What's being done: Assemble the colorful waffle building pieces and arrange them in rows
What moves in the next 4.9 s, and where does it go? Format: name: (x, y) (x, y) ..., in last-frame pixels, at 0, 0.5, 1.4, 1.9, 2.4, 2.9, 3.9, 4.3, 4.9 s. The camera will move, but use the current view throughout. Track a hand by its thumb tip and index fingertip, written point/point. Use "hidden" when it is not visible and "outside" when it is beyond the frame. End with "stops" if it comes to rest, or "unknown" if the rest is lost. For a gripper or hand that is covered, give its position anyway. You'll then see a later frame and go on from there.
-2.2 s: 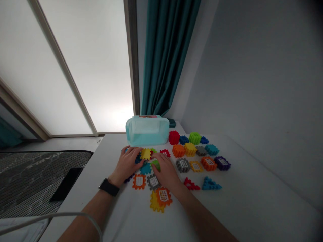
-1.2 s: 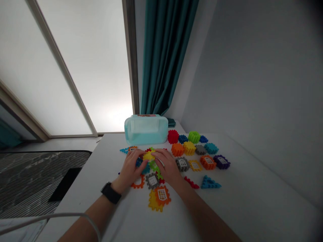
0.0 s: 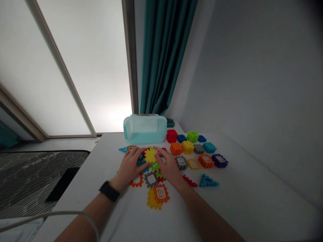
left hand: (149, 163)/(147, 150) (149, 163)/(147, 151) (147, 161)/(145, 150) (146, 160)/(145, 148) (146, 160)/(144, 149) (146, 158)/(147, 162) (146, 156)/(146, 162) (146, 161)/(145, 155) (147, 161)/(146, 149)
right hand: (156, 155)/(152, 148) (156, 155)/(153, 147) (152, 159)/(150, 151) (154, 160)/(154, 145) (154, 159)/(153, 146) (156, 155)/(153, 153) (156, 156)/(153, 157) (155, 159)/(151, 157) (155, 159)/(152, 153)

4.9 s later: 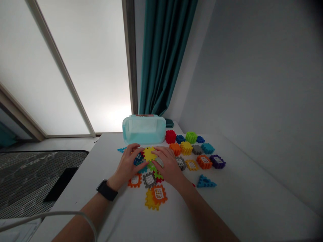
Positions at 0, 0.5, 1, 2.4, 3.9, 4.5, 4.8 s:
yellow square waffle piece: (150, 154) (166, 146) (181, 140) (187, 146) stops
left hand: (146, 161)/(145, 150) (163, 153)/(161, 144) (174, 148)/(175, 138) (175, 150)/(178, 144) (174, 149)/(177, 146) (146, 151)/(147, 150) (133, 158)/(136, 155)
right hand: (154, 160)/(150, 154) (170, 152)/(167, 147) (187, 146)/(183, 142) (192, 150)/(190, 147) (189, 150)/(184, 147) (170, 154)/(165, 153) (156, 160)/(152, 158)

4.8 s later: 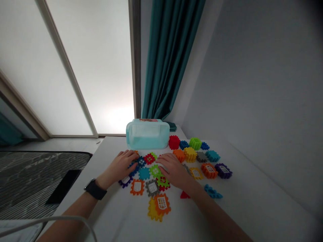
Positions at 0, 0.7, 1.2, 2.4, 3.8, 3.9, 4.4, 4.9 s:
blue square waffle piece: (133, 171) (133, 171) (132, 169) (145, 170) stops
left hand: (136, 164)/(139, 161) (134, 173)/(134, 166) (134, 174)/(135, 165) (141, 175)/(141, 169) (140, 177)/(142, 160) (141, 178)/(142, 160) (142, 177)/(143, 164) (141, 176)/(142, 164)
right hand: (160, 167)/(155, 164) (151, 182)/(146, 174) (150, 177)/(146, 171) (150, 177)/(146, 166) (153, 175)/(151, 167) (153, 175)/(150, 168) (152, 177)/(149, 169) (153, 176)/(151, 164)

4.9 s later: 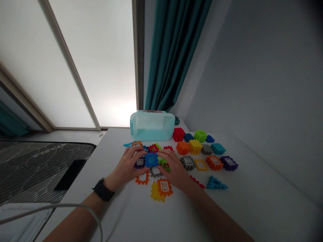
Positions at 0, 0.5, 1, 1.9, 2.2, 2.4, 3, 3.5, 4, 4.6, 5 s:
blue square waffle piece: (151, 160) (152, 159) (152, 158) (152, 163) (154, 160) (153, 160) (151, 159) (152, 162) (159, 160) (188, 151) (205, 146)
left hand: (146, 167)/(147, 155) (146, 165)/(145, 155) (144, 160)/(146, 156) (145, 162)/(149, 159) (148, 166)/(147, 160) (148, 165)/(147, 162) (143, 156)/(145, 155) (144, 159)/(147, 158) (153, 166)/(154, 155) (180, 157)/(181, 147) (194, 152)/(196, 143)
right hand: (158, 166)/(156, 155) (159, 165)/(158, 156) (159, 164)/(158, 157) (157, 171)/(152, 162) (157, 167)/(157, 159) (157, 168)/(157, 161) (158, 166)/(153, 159) (157, 169)/(153, 159) (163, 167)/(160, 160) (190, 158)/(186, 150) (207, 153)/(204, 147)

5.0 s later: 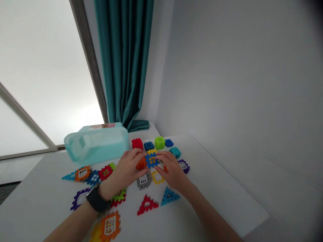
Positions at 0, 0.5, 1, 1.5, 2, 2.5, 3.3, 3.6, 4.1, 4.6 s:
blue square waffle piece: (152, 160) (163, 147) (170, 140) (169, 141) stops
left hand: (146, 168)/(146, 157) (158, 154)/(159, 145) (160, 149)/(162, 143) (161, 150)/(162, 144) (161, 151)/(163, 145) (160, 151)/(162, 146) (160, 149)/(161, 144) (156, 148)/(157, 143) (134, 159)/(138, 154) (117, 172)/(120, 167)
right hand: (157, 166)/(154, 160) (169, 152)/(166, 149) (175, 143)/(174, 140) (173, 144)/(171, 140) (173, 145)/(171, 142) (172, 146)/(171, 142) (173, 142)/(169, 141) (169, 144)/(164, 144) (154, 152)/(149, 151) (132, 159)/(127, 158)

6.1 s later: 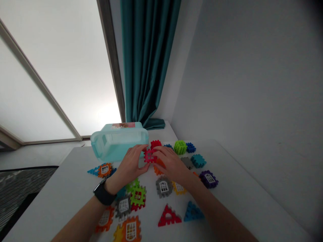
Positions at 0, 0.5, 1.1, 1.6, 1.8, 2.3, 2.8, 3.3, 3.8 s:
red window waffle piece: (150, 156) (151, 156) (149, 155) (150, 156) (149, 156) (149, 156) (149, 156) (150, 156) (144, 162)
left hand: (147, 162)/(149, 147) (145, 161)/(146, 150) (142, 160)/(143, 153) (142, 161)/(143, 154) (143, 162)/(144, 154) (142, 163)/(143, 154) (142, 164)/(143, 155) (145, 154)/(145, 158) (144, 154)/(145, 162)
right hand: (155, 163)/(150, 157) (155, 163)/(152, 155) (158, 162)/(154, 151) (159, 162)/(152, 156) (157, 164)/(151, 153) (156, 163)/(153, 153) (157, 162)/(153, 159) (153, 159)/(155, 162) (154, 168)/(147, 160)

